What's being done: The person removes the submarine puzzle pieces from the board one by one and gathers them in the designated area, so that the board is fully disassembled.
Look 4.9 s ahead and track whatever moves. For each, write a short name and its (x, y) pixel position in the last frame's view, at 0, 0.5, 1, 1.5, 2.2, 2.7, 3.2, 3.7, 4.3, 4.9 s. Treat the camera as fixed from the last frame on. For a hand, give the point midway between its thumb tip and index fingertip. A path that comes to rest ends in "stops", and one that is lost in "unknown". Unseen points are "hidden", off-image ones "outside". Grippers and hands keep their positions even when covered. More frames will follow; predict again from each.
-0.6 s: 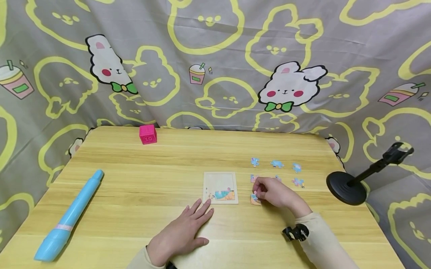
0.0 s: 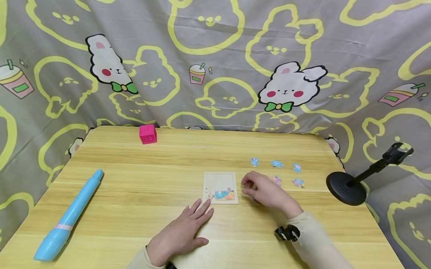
teal edge puzzle piece: (220, 195) (220, 195) (220, 195) (221, 195) (219, 196) (229, 191) (263, 196) (279, 203) (277, 201) hidden
right hand: (243, 189) (222, 196) (222, 199) (223, 198) (223, 195) (232, 189) (268, 193) (284, 201) (279, 196) (241, 195)

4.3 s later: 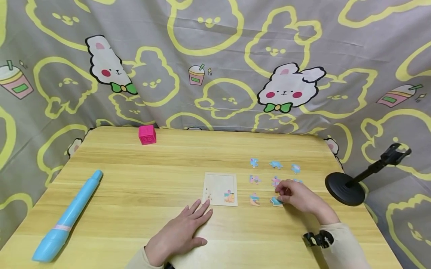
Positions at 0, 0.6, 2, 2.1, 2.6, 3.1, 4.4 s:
orange, teal and purple corner puzzle piece: (229, 197) (229, 197) (228, 196) (229, 197) (231, 194) (257, 192) (299, 201)
right hand: (278, 196) (240, 195) (227, 200) (227, 199) (232, 192) (257, 188) (299, 198)

